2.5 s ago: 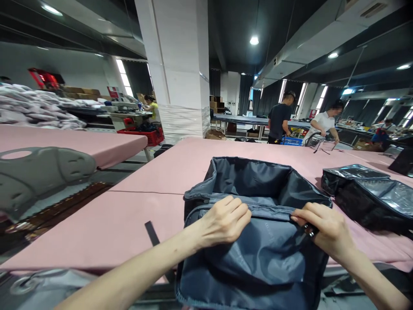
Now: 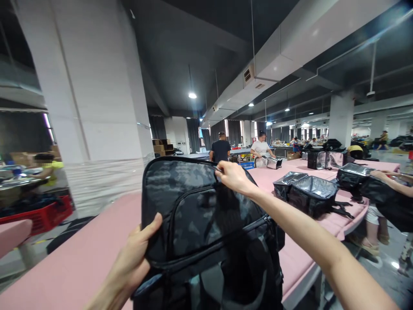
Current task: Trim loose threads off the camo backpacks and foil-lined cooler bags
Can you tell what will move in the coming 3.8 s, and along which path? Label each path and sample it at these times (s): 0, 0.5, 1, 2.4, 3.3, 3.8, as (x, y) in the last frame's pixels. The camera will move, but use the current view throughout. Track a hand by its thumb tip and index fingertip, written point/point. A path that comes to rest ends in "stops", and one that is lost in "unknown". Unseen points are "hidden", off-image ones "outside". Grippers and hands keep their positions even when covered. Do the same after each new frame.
camo backpack: (213, 245) (204, 246) (221, 261) (222, 270) (219, 270) (223, 258)
black thread snips: (220, 172) (177, 211) outside (261, 201) (283, 209) (284, 217)
right hand: (209, 178)/(209, 178) (180, 213)/(172, 211) outside (253, 209)/(257, 213) (281, 208)/(284, 214) (276, 215)/(279, 217)

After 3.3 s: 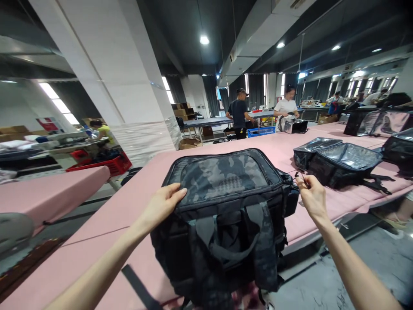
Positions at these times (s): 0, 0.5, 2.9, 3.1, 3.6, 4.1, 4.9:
camo backpack: (223, 224) (228, 215) (230, 205) (230, 209) (226, 216) (244, 200) (234, 227)
black thread snips: (301, 179) (300, 188) (281, 212) (272, 220) (273, 212) (288, 233) (261, 195)
left hand: (186, 188)/(183, 195) (195, 175)/(192, 163) (234, 239)/(235, 227) (233, 234)/(238, 230) (190, 232)/(196, 226) (183, 242)/(182, 237) (186, 215)/(184, 220)
right hand: (298, 178)/(300, 184) (290, 185)/(294, 186) (278, 215)/(280, 206) (268, 223)/(270, 214) (269, 219)/(272, 210) (281, 225)/(280, 220) (257, 196)/(257, 190)

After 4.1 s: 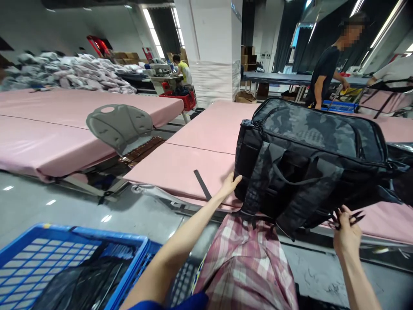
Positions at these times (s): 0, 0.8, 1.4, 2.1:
camo backpack: (310, 168) (283, 185) (282, 181) (286, 184)
black thread snips: (348, 220) (324, 173) (319, 192) (309, 229)
left hand: (242, 174)/(240, 171) (247, 156)/(242, 159) (252, 201)/(250, 200) (254, 193)/(258, 198)
right hand: (345, 210)/(341, 205) (319, 171)/(319, 167) unknown

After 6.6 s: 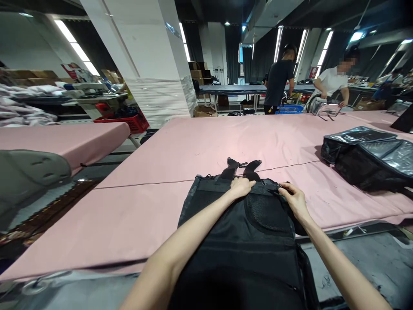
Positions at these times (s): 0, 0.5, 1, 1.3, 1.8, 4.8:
camo backpack: (239, 245) (241, 243) (241, 245) (241, 245) (243, 246) (235, 235)
black thread snips: (281, 187) (282, 194) (279, 193) (278, 194) (281, 191) (241, 184)
left hand: (255, 182)/(249, 183) (253, 180)/(255, 177) (253, 183)/(256, 179) (253, 183)/(257, 180) (253, 182)/(257, 180) (191, 224)/(199, 220)
right hand: (280, 189)/(280, 186) (286, 196)/(283, 192) (286, 197)/(283, 192) (284, 196)/(281, 191) (285, 194)/(283, 190) (240, 186)/(240, 185)

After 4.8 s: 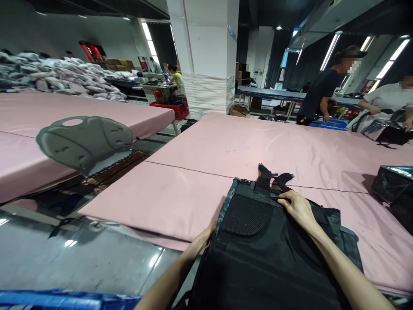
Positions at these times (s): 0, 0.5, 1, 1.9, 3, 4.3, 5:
camo backpack: (271, 254) (292, 260) outside outside outside outside outside
black thread snips: (281, 198) outside outside (340, 188) (305, 257) (288, 248) (289, 266)
left hand: (228, 225)/(233, 222) (257, 216)/(247, 223) (274, 243)/(254, 221) (222, 274)/(213, 253) (284, 229)/(286, 221) (281, 231)/(279, 225) (280, 228)/(277, 222)
right hand: (280, 200)/(279, 199) outside/(389, 200) outside (327, 186)/(322, 180) (315, 271)/(316, 261) (301, 260)/(300, 252) (302, 273)/(300, 272)

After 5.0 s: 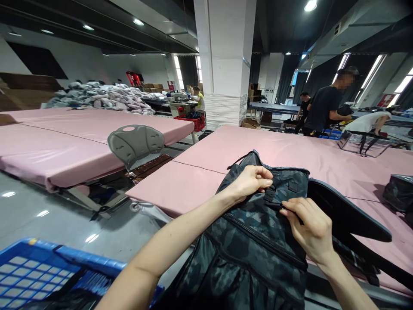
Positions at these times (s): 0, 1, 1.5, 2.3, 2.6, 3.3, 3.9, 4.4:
camo backpack: (252, 237) (256, 233) (253, 232) (255, 229) (254, 228) (258, 224) stops
black thread snips: (277, 206) (275, 204) (285, 194) (279, 192) (278, 190) (292, 181) (291, 171) (289, 169)
left hand: (272, 184)/(271, 181) (267, 197)/(269, 200) (249, 179)/(254, 180) (263, 189)/(259, 190) (265, 183)/(261, 187) (271, 162)/(269, 162) (287, 156)/(276, 162) (287, 155)/(278, 161)
right hand: (286, 210)/(283, 207) (284, 212)/(283, 210) (287, 196)/(288, 195) (285, 196)/(286, 194) (283, 192)/(285, 191) (293, 181)/(293, 182) (297, 173)/(296, 172) (295, 173)/(295, 171)

